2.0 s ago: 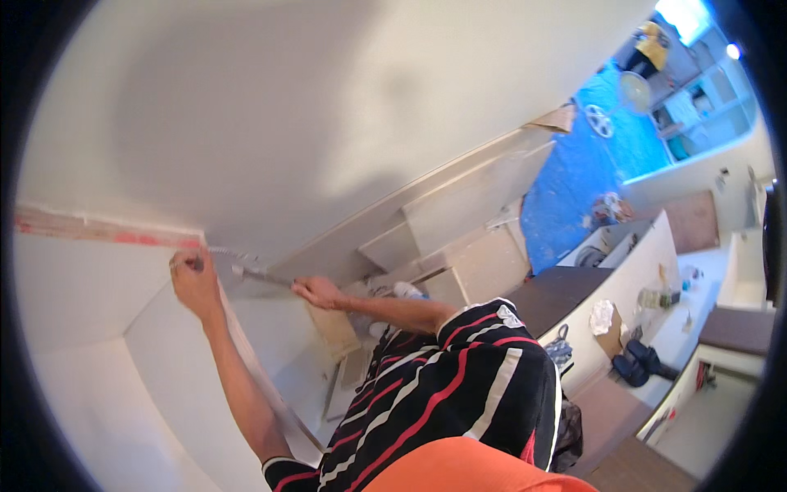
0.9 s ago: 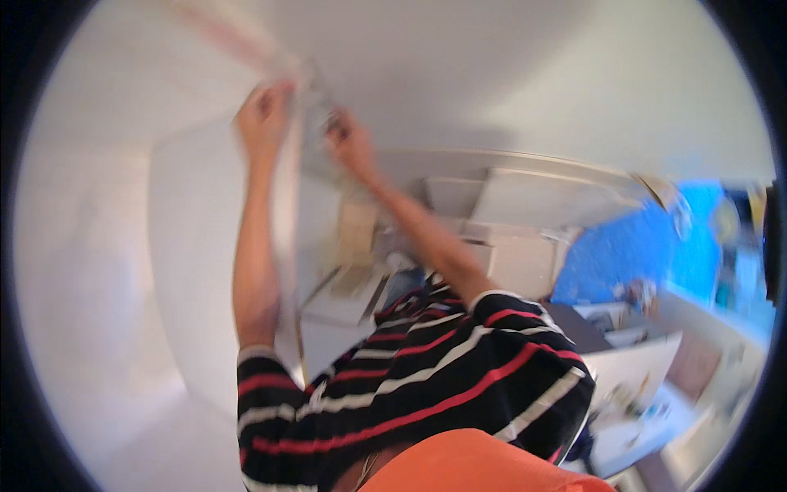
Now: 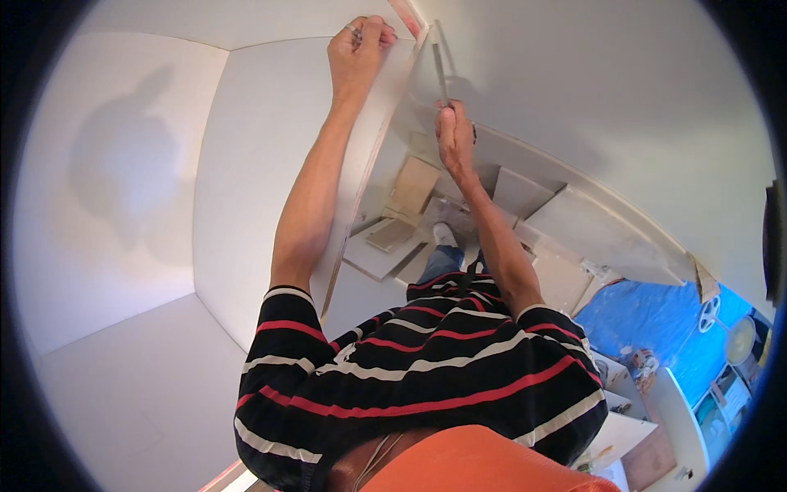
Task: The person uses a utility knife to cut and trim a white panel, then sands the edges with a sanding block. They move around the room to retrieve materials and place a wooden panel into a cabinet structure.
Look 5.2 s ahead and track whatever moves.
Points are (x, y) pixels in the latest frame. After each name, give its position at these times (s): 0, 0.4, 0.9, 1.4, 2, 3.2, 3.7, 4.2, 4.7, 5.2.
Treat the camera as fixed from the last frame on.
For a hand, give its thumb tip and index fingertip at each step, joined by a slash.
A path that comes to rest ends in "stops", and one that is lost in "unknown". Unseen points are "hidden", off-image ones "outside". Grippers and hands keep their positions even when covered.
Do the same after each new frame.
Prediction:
long flat metal file: (444, 93) (423, 69) (426, 84) (411, 113) (434, 79) (412, 96) (426, 75) (388, 127) (396, 113) (491, 142)
left hand: (379, 20)/(391, 34) (368, 15)/(387, 31) (371, 15)/(389, 29) (355, 12)/(377, 26) (349, 7)/(375, 19) outside/(375, 6) outside/(374, 9) outside/(374, 9) outside/(368, 13) (416, 31)/(404, 23)
right hand: (438, 109)/(440, 109) (423, 86)/(420, 91) (425, 105)/(418, 115) (415, 121)/(414, 128) (437, 91)/(437, 99) (422, 100)/(422, 99) (422, 111)/(422, 109) (402, 131)/(406, 127) (405, 138)/(405, 140) (488, 156)/(479, 160)

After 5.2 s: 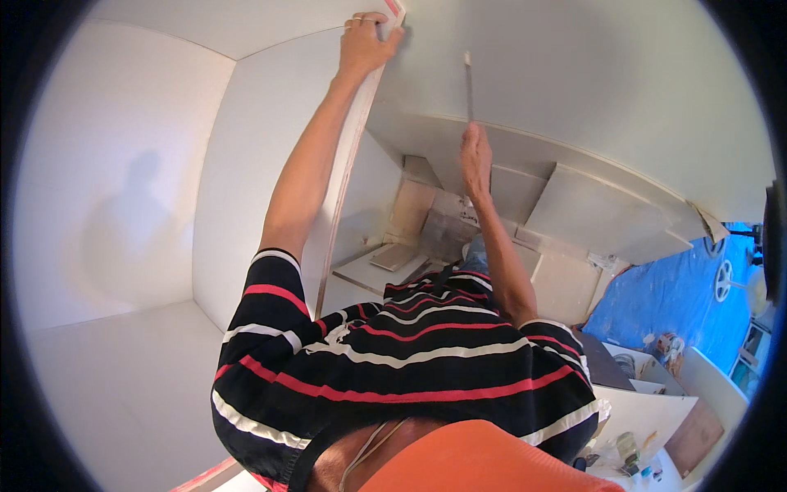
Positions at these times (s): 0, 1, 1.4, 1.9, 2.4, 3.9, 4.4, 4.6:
long flat metal file: (471, 113) (398, 35) (397, 46) (365, 80) (397, 80) (377, 141) (385, 106) (394, 79)
left hand: (391, 25)/(381, 22) (361, 43)/(358, 38) (354, 46)/(357, 46) (331, 51)/(334, 49) (315, 69)/(317, 61) (318, 78)/(319, 73) stops
right hand: (470, 124)/(463, 135) (405, 45)/(409, 53) (401, 51)/(409, 60) (382, 87)/(391, 91) (393, 93)/(397, 99) (370, 164)/(378, 167) (384, 133)/(388, 140) (399, 96)/(403, 105)

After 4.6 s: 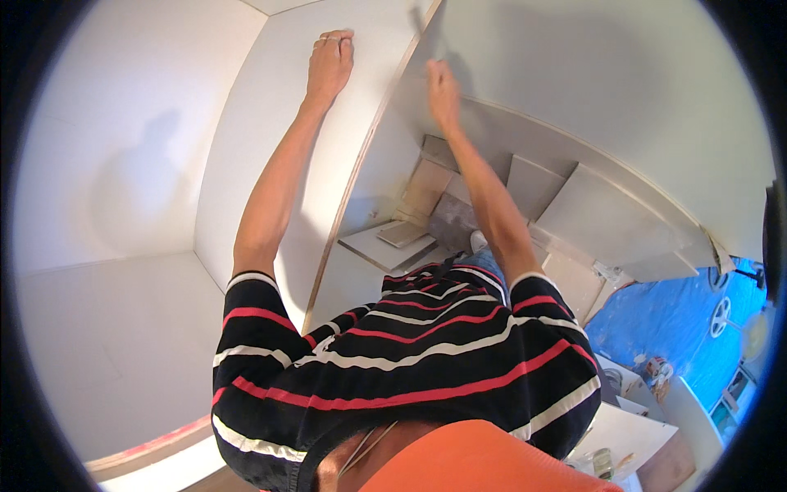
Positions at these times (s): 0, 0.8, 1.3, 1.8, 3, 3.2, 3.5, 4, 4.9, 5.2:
long flat metal file: (427, 49) (545, 128) (490, 111) (402, 102) (332, 118) (323, 104) (351, 72) (527, 80) (517, 143) (495, 137)
left hand: (348, 43)/(350, 36) (420, 32)/(410, 6) (391, 88)/(380, 62) (279, 227)/(264, 218) (277, 216)/(260, 210) (277, 215)/(260, 210) (276, 219)/(261, 212) (397, 136)/(373, 106) (382, 122)/(379, 84) (383, 115)/(380, 85)
right hand: (430, 66)/(432, 76) (543, 140)/(533, 157) (493, 116)/(491, 133) (418, 108)/(428, 91) (349, 153)/(337, 133) (348, 142)/(335, 123) (364, 102)/(356, 79) (536, 86)/(562, 96) (525, 145)/(543, 147) (502, 141)/(520, 153)

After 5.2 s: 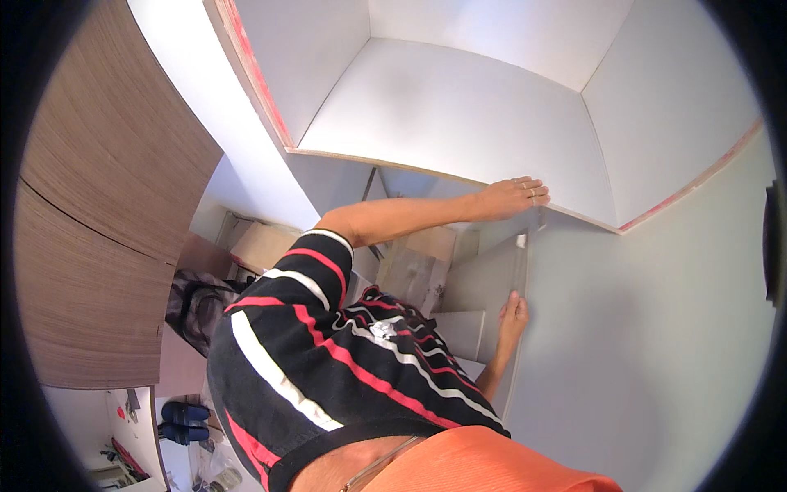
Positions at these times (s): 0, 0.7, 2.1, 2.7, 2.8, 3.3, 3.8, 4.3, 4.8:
long flat metal file: (516, 288) (524, 249) (394, 381) (416, 408) (432, 417) (324, 389) (302, 433) (287, 470) (230, 412)
left hand: (523, 202)/(546, 197) (516, 198)/(528, 194) (496, 193)/(531, 195) (501, 208)/(537, 204) (513, 220)/(545, 213) (443, 317)/(455, 321) (446, 299)/(451, 297) (512, 349)/(520, 348) (394, 424)/(399, 434)
right hand: (515, 294)/(508, 310) (529, 253)/(518, 252) (396, 376)/(394, 377) (416, 403)/(412, 404) (429, 413)/(424, 408) (330, 389)/(327, 381) (309, 434)/(302, 426) (292, 469)/(284, 461) (233, 409)/(225, 411)

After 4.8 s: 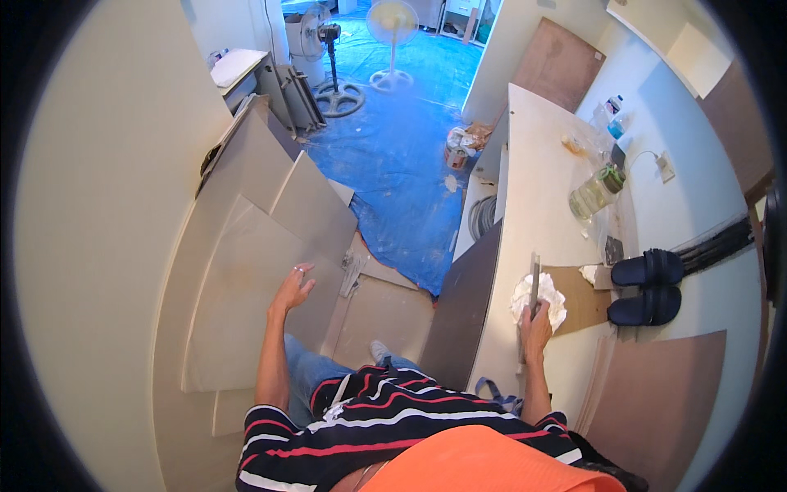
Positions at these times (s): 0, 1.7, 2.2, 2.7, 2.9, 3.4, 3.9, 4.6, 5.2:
left hand: (311, 283)/(310, 267) (379, 92)/(371, 93) (399, 57)/(395, 58) (434, 32)/(434, 34) (430, 29)/(429, 32) (426, 15)/(424, 18) outside/(433, 0) outside/(419, 0) outside
right hand: (528, 309)/(541, 303) (448, 28)/(440, 31) (433, 49)/(434, 52) (441, 42)/(442, 46) (444, 33)/(444, 36) (443, 7)/(442, 8) (448, 2)/(449, 4) outside outside

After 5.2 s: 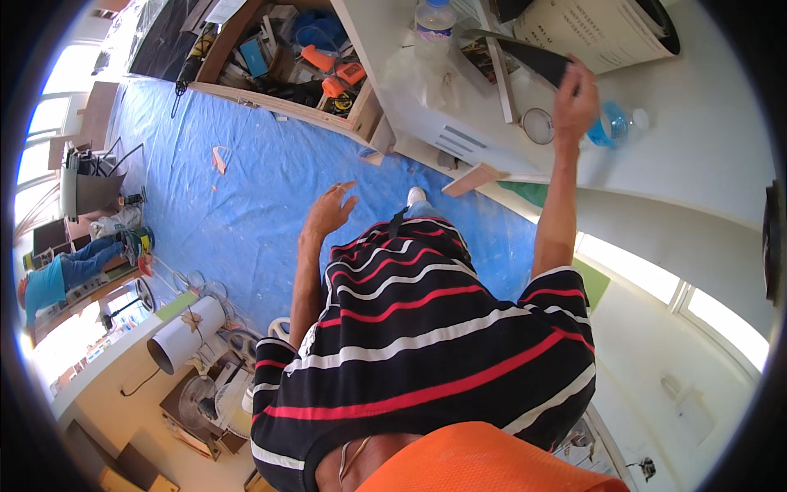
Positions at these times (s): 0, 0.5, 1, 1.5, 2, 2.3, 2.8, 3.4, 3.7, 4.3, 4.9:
dark sandpaper sheet: (536, 60) (354, 205) (218, 341) (235, 399) (238, 425) (239, 455) (265, 479) outside outside outside outside
left hand: (356, 199)/(354, 183) (403, 173)/(370, 134) (256, 266)/(258, 237) (239, 370)/(228, 352) (252, 407)/(247, 407) (257, 436)/(253, 437) (289, 482)/(286, 476) (302, 487)/(303, 486) (312, 490)/(311, 489) (318, 491)/(319, 488) outside
right hand: (568, 69)/(570, 60) (481, 152)/(481, 141) (287, 283)/(275, 273) (240, 333)/(234, 317) (238, 390)/(236, 387) (223, 430)/(232, 430) (270, 459)/(272, 457) (295, 485)/(291, 480) (298, 490)/(300, 487) outside/(304, 491) outside

